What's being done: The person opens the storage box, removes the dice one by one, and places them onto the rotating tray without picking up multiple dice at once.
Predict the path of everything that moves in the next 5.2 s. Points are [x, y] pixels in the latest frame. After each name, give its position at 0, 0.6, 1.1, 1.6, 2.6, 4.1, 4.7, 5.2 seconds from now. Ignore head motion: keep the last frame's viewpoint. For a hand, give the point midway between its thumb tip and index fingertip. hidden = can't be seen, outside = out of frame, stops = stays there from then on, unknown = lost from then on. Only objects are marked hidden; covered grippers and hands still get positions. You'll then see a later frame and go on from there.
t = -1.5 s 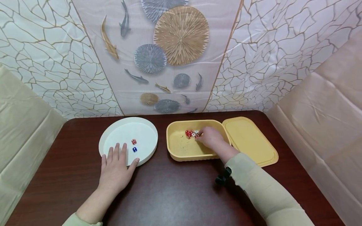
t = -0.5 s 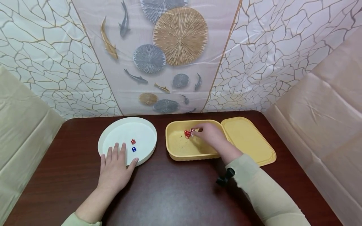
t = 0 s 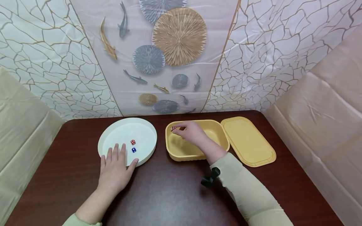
red die with white pips: [174, 129] [152, 134] [141, 143] [139, 148] stops
right hand: [175, 129] [155, 136] [145, 143] [144, 148] [148, 135] [201, 134] stops

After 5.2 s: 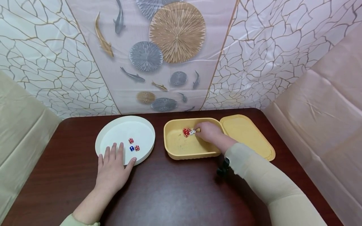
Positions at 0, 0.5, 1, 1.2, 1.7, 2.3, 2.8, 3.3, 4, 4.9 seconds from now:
white die: [194, 131] [194, 132] [195, 131] [195, 129] [188, 125] [152, 125] [140, 131] [141, 141] [141, 142] [142, 144]
right hand: [198, 131] [196, 132] [198, 131] [198, 129] [191, 126] [156, 126] [145, 133] [145, 141] [145, 141] [170, 127]

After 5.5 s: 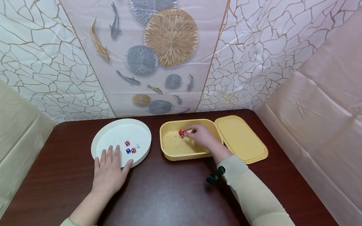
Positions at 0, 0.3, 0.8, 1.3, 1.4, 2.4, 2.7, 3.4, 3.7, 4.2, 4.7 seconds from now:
larger red die: [182, 135] [182, 135] [182, 135] [183, 134] [183, 135] [185, 132] [180, 129] [154, 128] [146, 129] [141, 135] [140, 140]
right hand: [187, 132] [187, 132] [185, 135] [185, 137] [185, 137] [184, 133] [182, 130] [157, 128] [149, 130] [144, 137] [146, 141]

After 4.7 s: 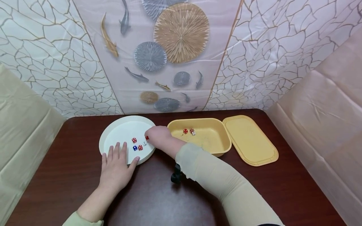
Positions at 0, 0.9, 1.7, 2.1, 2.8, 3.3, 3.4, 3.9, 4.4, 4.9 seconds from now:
white die: [193, 133] [193, 133] [193, 133] [193, 133] [193, 133] [194, 133] [194, 133] [194, 133] [193, 131] [189, 126]
right hand: [152, 139] [157, 125] [197, 128] [199, 131] [198, 134] [197, 133] [197, 133] [196, 134] [196, 131] [191, 127]

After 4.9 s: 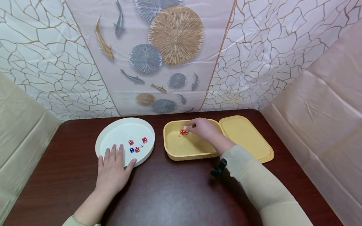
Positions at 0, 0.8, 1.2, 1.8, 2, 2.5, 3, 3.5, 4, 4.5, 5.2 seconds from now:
white die: [186, 127] [155, 123] [146, 129] [141, 132] stops
right hand: [188, 127] [158, 124] [150, 129] [146, 132] [147, 133] [144, 130] [151, 123] [186, 125] [194, 127] [192, 131] [190, 131]

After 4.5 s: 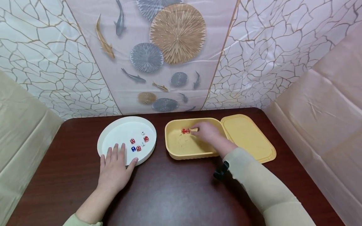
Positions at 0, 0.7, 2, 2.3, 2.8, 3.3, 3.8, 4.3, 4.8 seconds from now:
red die with white pips: [188, 131] [188, 131] [189, 129] [188, 126] [182, 122] [156, 124] [142, 127] [138, 135] [137, 138]
right hand: [194, 130] [192, 131] [192, 129] [191, 126] [185, 122] [159, 124] [146, 128] [142, 135] [142, 137]

